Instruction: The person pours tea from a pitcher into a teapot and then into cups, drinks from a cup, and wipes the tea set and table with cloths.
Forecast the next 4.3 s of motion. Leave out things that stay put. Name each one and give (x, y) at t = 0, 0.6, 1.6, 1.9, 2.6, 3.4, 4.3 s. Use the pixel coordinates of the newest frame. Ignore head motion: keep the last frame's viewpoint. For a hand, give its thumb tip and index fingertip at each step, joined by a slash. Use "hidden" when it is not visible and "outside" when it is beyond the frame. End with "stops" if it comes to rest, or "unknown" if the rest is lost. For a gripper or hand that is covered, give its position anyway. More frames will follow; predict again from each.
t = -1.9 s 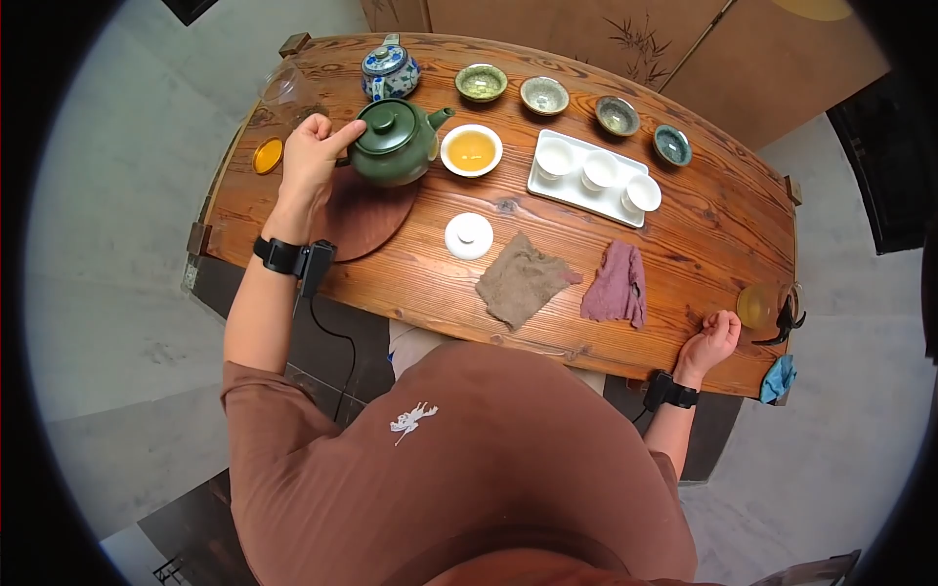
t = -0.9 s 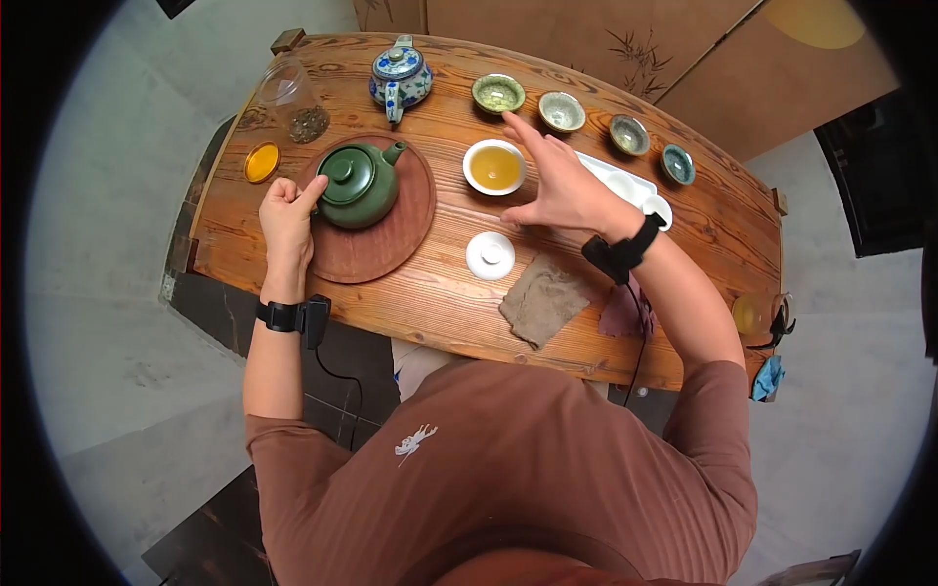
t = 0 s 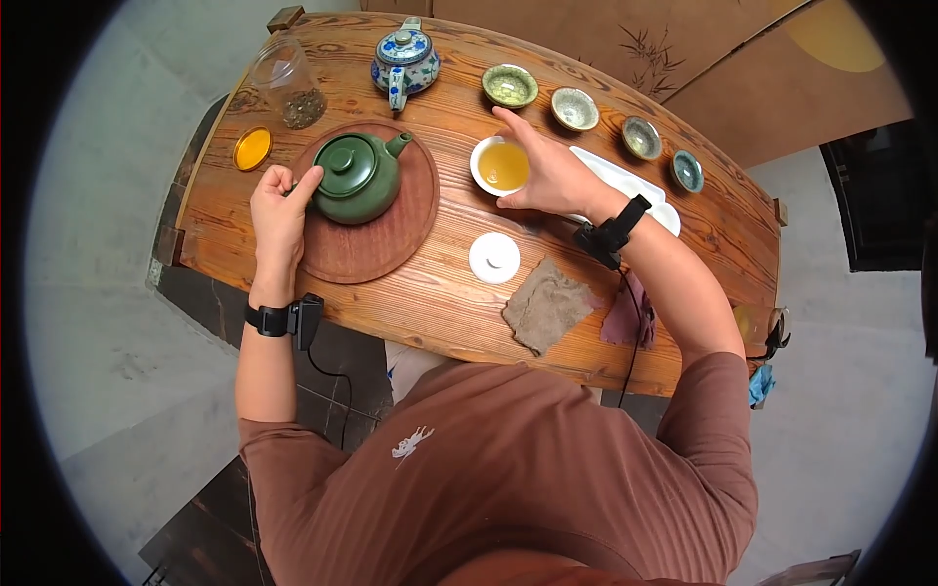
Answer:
white gaiwan bowl: (501, 166) (543, 160) (624, 161) (622, 162) (614, 163) stops
left hand: (316, 168)/(288, 187) (307, 171)/(294, 172) (322, 234)/(294, 229) (327, 234)/(302, 230) (330, 239)/(305, 236) (340, 246)/(317, 242) (389, 279)/(374, 276)
right hand: (503, 203)/(498, 111) (546, 201)/(545, 98) (620, 199)/(633, 112) (621, 199)/(630, 113) (614, 198)/(617, 114) (611, 197)/(607, 117) (612, 200)/(603, 119)

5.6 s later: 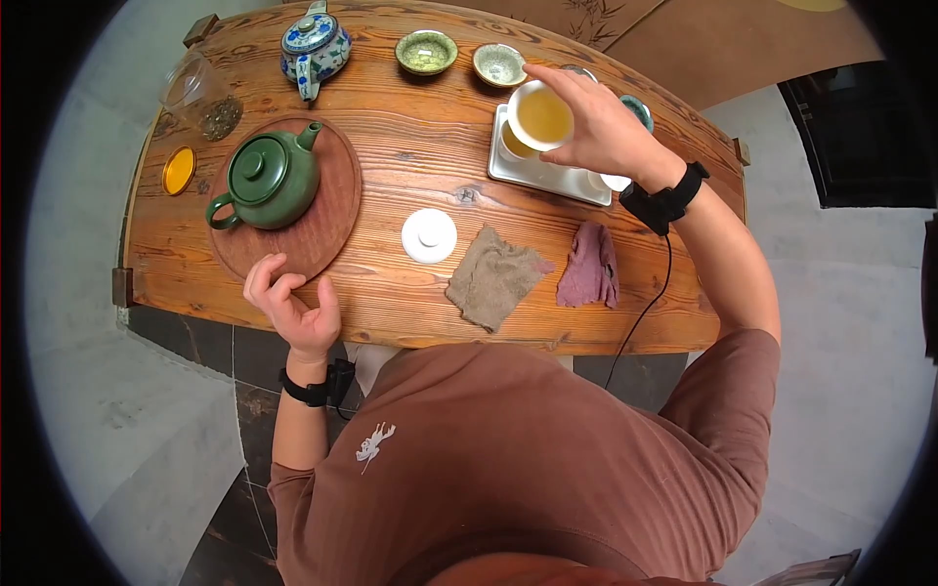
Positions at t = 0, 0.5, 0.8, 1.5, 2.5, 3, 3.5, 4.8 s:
white gaiwan bowl: (541, 116) (586, 114) (614, 124) (599, 129) (594, 130) (593, 129) (623, 125) (636, 157)
right hand: (549, 148)/(529, 66) (579, 148)/(593, 58) (610, 157)/(618, 76) (604, 158)/(598, 85) (606, 155)/(592, 87) (608, 155)/(590, 88) (619, 156)/(631, 83) (648, 178)/(637, 125)

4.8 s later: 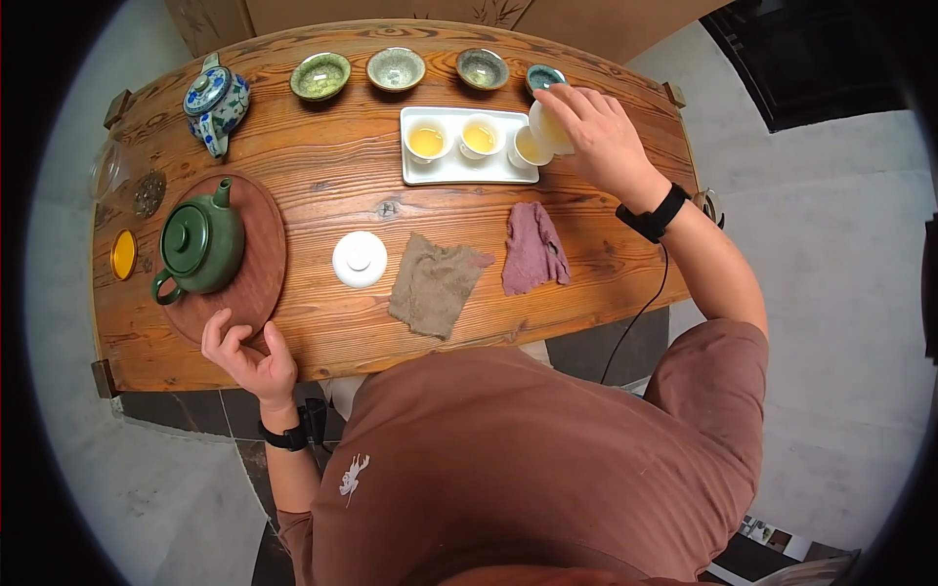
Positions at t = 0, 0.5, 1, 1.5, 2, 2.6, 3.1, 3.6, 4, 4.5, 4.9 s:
white gaiwan bowl: (551, 126) (548, 122) (581, 107) (610, 148) (608, 155) (607, 156) (607, 156) (607, 156) (607, 156) (610, 157) (632, 155)
right hand: (568, 144)/(541, 93) (561, 143)/(530, 108) (572, 128)/(601, 74) (598, 162)/(636, 132) (599, 168)/(645, 138) (569, 233)/(595, 252) (559, 242)/(587, 257) (558, 243)/(586, 257) (588, 228)/(605, 240) (596, 173)/(649, 146) (612, 167)/(648, 143)

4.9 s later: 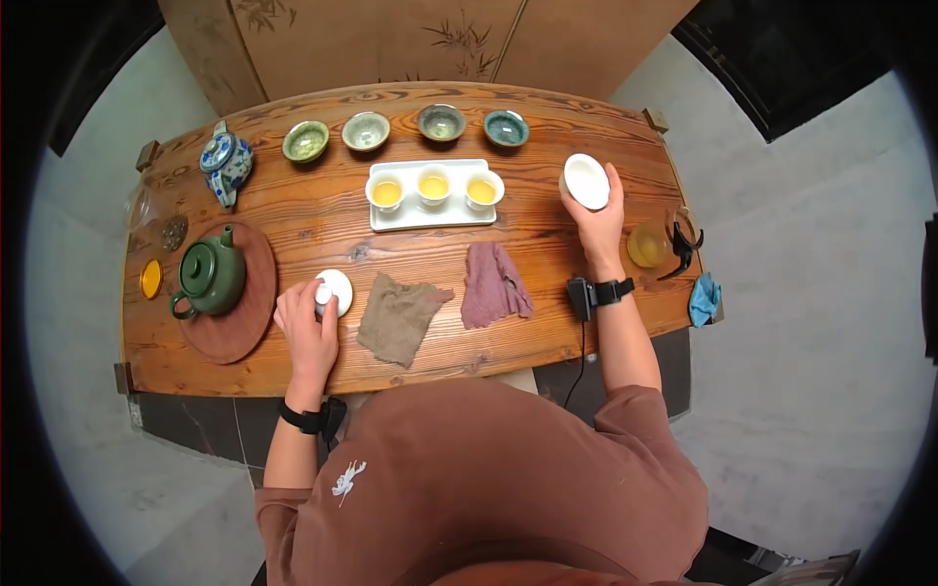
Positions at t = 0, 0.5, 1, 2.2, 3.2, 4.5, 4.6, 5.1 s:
white gaiwan bowl: (585, 182) (349, 253) (328, 243) stops
white gaiwan lid: (331, 293) (291, 267) (320, 241) (313, 239) (322, 298) stops
left hand: (330, 302)/(319, 282) (290, 281)/(275, 258) (315, 251)/(301, 229) (313, 247)/(297, 227) (322, 308)/(311, 286) (227, 174)/(214, 184) (226, 174)/(218, 190) (202, 172)/(216, 171)
right hand: (563, 195)/(603, 167) (345, 286)/(356, 208) (321, 274)/(334, 203) (370, 288)/(368, 228) (398, 277)/(396, 257) (399, 275)/(398, 267) stops

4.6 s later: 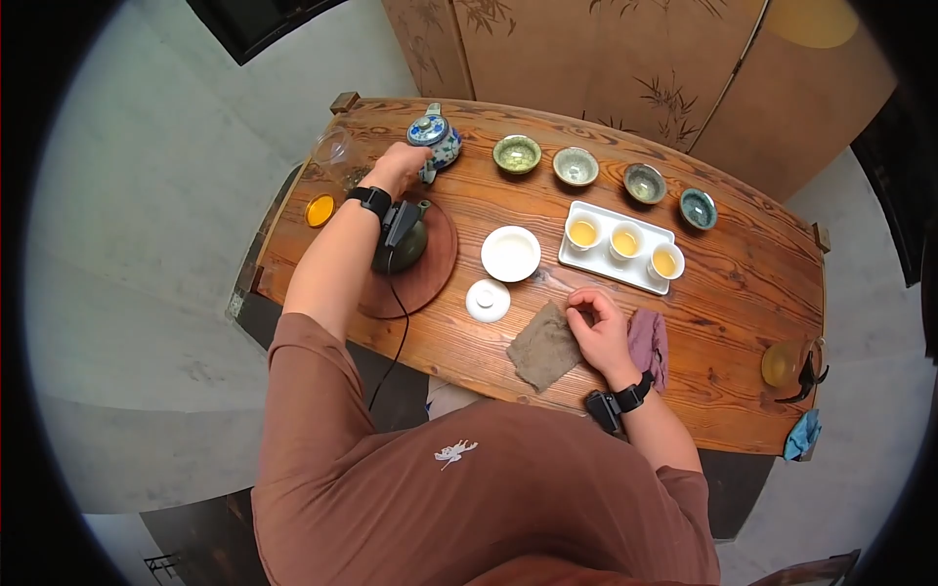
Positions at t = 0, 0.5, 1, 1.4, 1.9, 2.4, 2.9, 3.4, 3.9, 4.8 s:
blue and white porcelain teapot: (434, 142) (436, 140) (433, 135) (443, 117) (455, 136) (465, 151) (470, 158) (470, 153) (464, 149) (467, 158)
left hand: (434, 154)/(420, 164) (407, 142)/(421, 146) (415, 121)/(415, 137) (424, 104)/(408, 120) (437, 117)/(415, 127) (452, 134)/(428, 141) (464, 139)/(435, 141) (464, 137)/(435, 135) (460, 132)/(430, 132) (462, 140)/(433, 139)

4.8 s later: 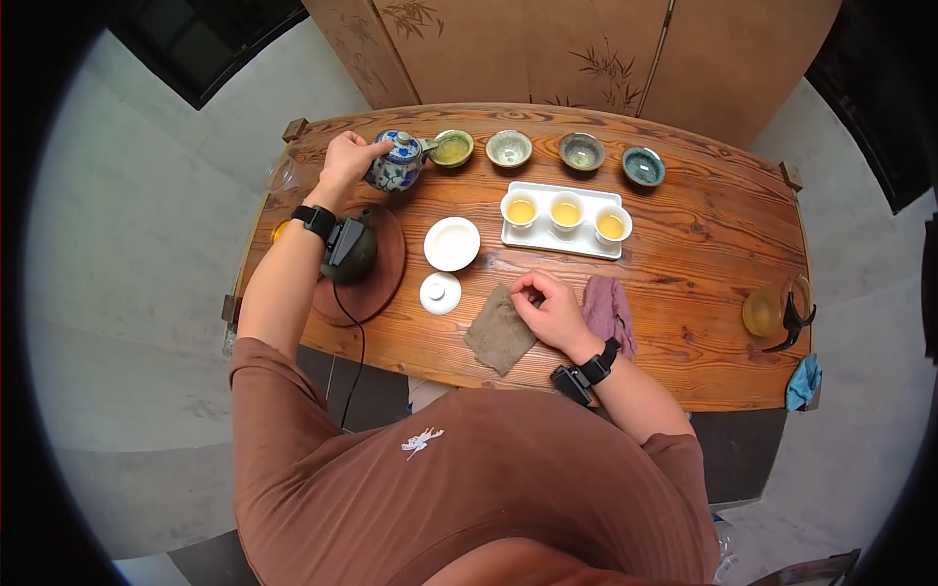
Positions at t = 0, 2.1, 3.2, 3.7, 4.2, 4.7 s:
blue and white porcelain teapot: (394, 161) (460, 148) (488, 125) (549, 131) (548, 137) (547, 139)
left hand: (389, 145)/(362, 150) (459, 129)/(430, 127) (484, 105)/(456, 106) (550, 111)/(520, 105) (553, 117)/(523, 109) (555, 121)/(527, 110)

